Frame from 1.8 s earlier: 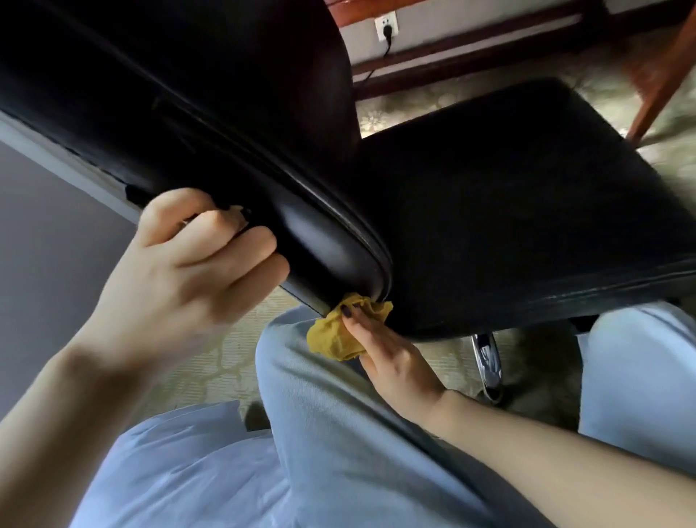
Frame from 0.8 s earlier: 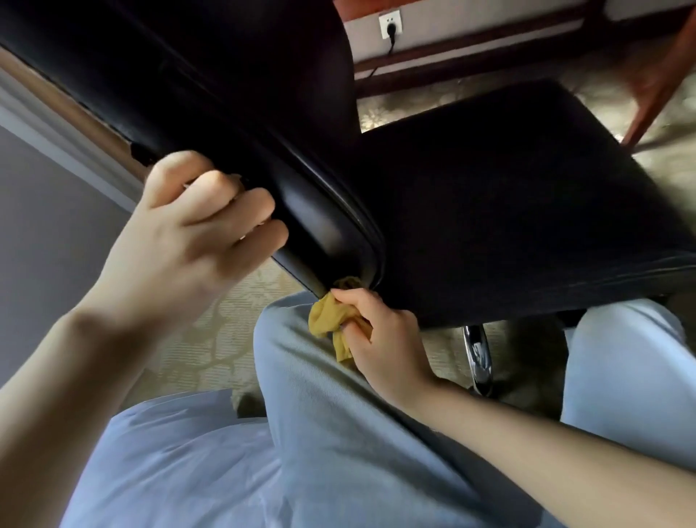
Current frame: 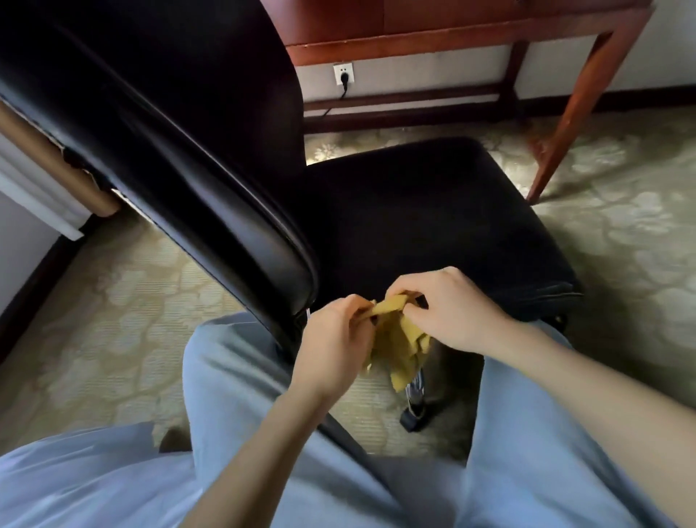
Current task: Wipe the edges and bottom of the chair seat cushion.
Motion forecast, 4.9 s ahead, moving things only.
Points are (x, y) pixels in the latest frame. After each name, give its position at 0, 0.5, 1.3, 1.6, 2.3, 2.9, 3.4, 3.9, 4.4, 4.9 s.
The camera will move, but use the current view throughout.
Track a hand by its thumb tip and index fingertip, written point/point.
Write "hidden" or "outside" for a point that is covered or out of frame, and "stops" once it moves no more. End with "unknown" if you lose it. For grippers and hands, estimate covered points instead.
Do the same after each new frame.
yellow cleaning cloth: (398, 337) (407, 293) (391, 306) (419, 198) (408, 260) (401, 265) (400, 287) (371, 323) (334, 355) (288, 304)
left hand: (366, 316)/(376, 312) (375, 259)/(389, 256) (365, 245)/(410, 214) (378, 187)/(387, 186) (355, 245)/(353, 225) (361, 291)/(361, 296) (386, 272)/(398, 270) (344, 311)/(361, 309) (308, 327)/(327, 332) (262, 341)/(251, 292)
right hand: (402, 300)/(381, 303) (418, 282)/(408, 274) (418, 247)/(417, 253) (465, 190)/(468, 181) (450, 227)/(441, 208) (459, 264)/(457, 249) (393, 264)/(375, 241) (361, 351)/(331, 285) (345, 387)/(316, 313) (300, 303)/(283, 262)

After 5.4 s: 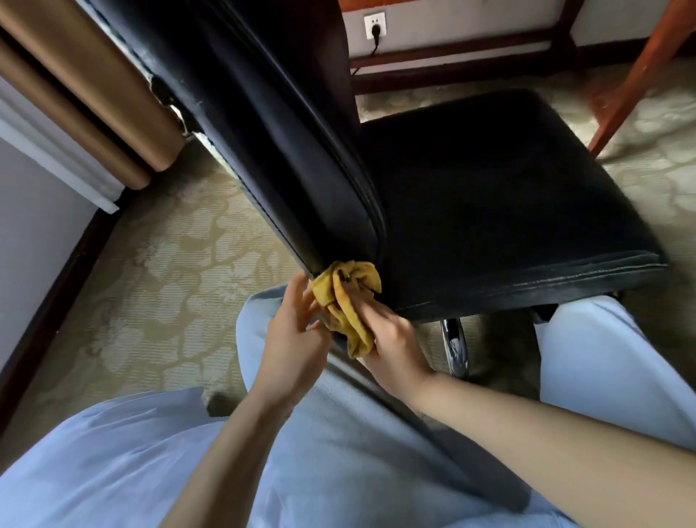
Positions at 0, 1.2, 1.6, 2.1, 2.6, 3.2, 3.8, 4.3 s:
yellow cleaning cloth: (346, 302) (344, 332) (341, 308) (361, 338) (338, 329) (391, 290) (362, 253) (355, 270)
left hand: (316, 336)/(325, 272) (310, 335)/(329, 264) (317, 308)/(324, 273) (326, 278)/(331, 276) (327, 277)/(322, 286) (324, 279)/(323, 280) (319, 282)/(312, 295) (318, 282)/(308, 295)
right hand: (344, 328)/(341, 281) (356, 319)/(345, 316) (347, 320)/(342, 335) (361, 315)/(349, 320) (339, 304)/(338, 312) (395, 272)/(380, 273) (359, 231)/(343, 225) (347, 250)/(335, 246)

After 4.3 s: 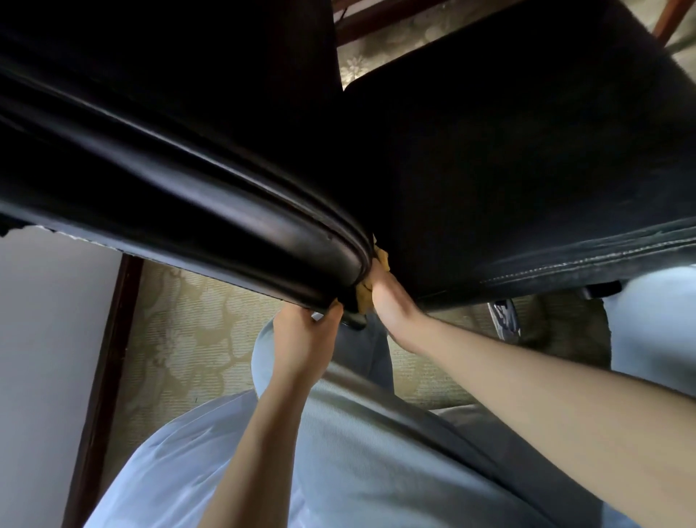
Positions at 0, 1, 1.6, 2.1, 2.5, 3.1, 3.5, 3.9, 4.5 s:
yellow cleaning cloth: (371, 280) (365, 243) (384, 255) (361, 225) (367, 284) (362, 260) (357, 226) (374, 281) (307, 99)
left hand: (332, 302)/(319, 329) (289, 313)/(318, 268) (302, 259)/(355, 206) (330, 241)/(354, 215) (334, 235)/(353, 213) (307, 245)/(350, 193) (268, 245)/(329, 195) (263, 249)/(326, 193) (276, 248)/(322, 208)
right hand: (358, 257)/(343, 258) (345, 261)/(353, 202) (375, 270)/(372, 277) (354, 250)/(349, 244) (372, 302)/(363, 306) (366, 268)/(355, 266) (345, 256)/(351, 203) (380, 295)/(375, 287) (305, 139)/(281, 93)

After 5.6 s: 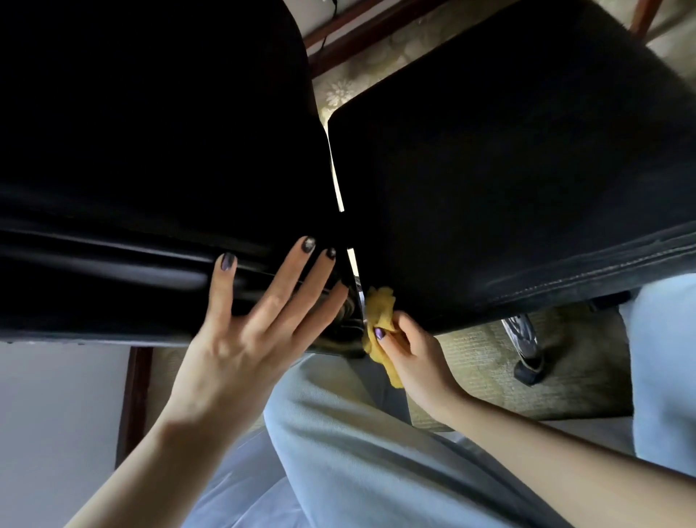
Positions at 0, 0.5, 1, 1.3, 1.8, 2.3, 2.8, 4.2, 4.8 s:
yellow cleaning cloth: (381, 330) (354, 246) (360, 316) (363, 318) (343, 231) (346, 217) (362, 320) (406, 414) (476, 376)
right hand: (377, 332)/(372, 332) (346, 280)/(340, 273) (364, 321)/(350, 307) (363, 313)/(348, 288) (343, 229)/(321, 203) (343, 215)/(322, 214) (359, 312)/(344, 297) (390, 415)/(381, 385) (473, 347)/(458, 331)

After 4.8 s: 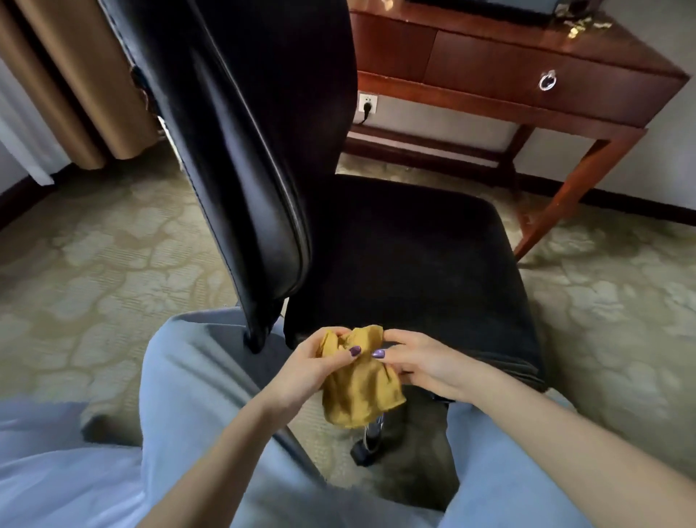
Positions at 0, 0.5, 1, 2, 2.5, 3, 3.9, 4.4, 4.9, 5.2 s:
yellow cleaning cloth: (360, 377) (348, 370) (351, 280) (407, 333) (330, 309) (323, 347) (391, 367) (350, 363) stops
left hand: (359, 346)/(359, 333) (344, 342)/(355, 326) (314, 331)/(311, 298) (307, 365)/(303, 312) (285, 342)/(302, 290) (293, 359)/(310, 309) (289, 357)/(309, 306) (290, 356)/(308, 305) (288, 356)/(305, 310) (284, 358)/(307, 310)
right hand: (369, 355)/(359, 347) (355, 352)/(349, 328) (345, 272)/(341, 262) (414, 351)/(393, 328) (324, 331)/(308, 312) (352, 382)/(343, 380) (431, 401)/(395, 386) (360, 375)/(341, 365) unknown

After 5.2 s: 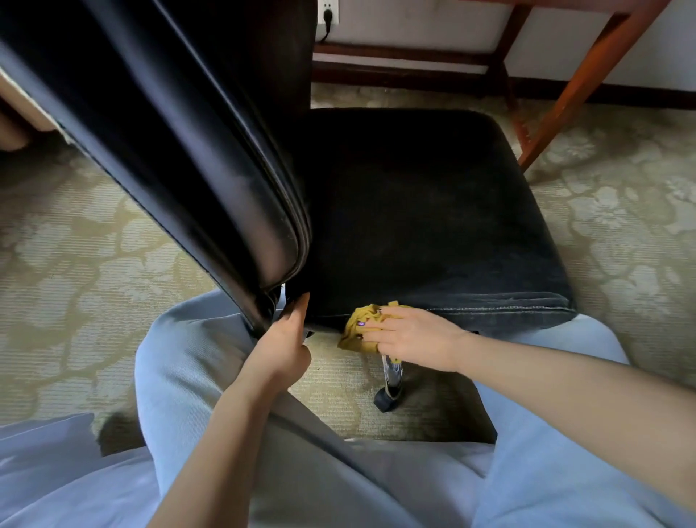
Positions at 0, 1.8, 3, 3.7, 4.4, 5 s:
yellow cleaning cloth: (367, 328) (402, 325) (428, 301) (431, 261) (395, 297) (433, 270)
left hand: (292, 341)/(307, 283) (300, 344)/(318, 289) (306, 345)/(313, 291) (308, 343)/(313, 289) stops
right hand: (412, 350)/(391, 342) (413, 376)/(396, 375) (454, 310)/(421, 292) (422, 277)/(411, 249) (419, 344)/(384, 309) (428, 286)/(418, 261)

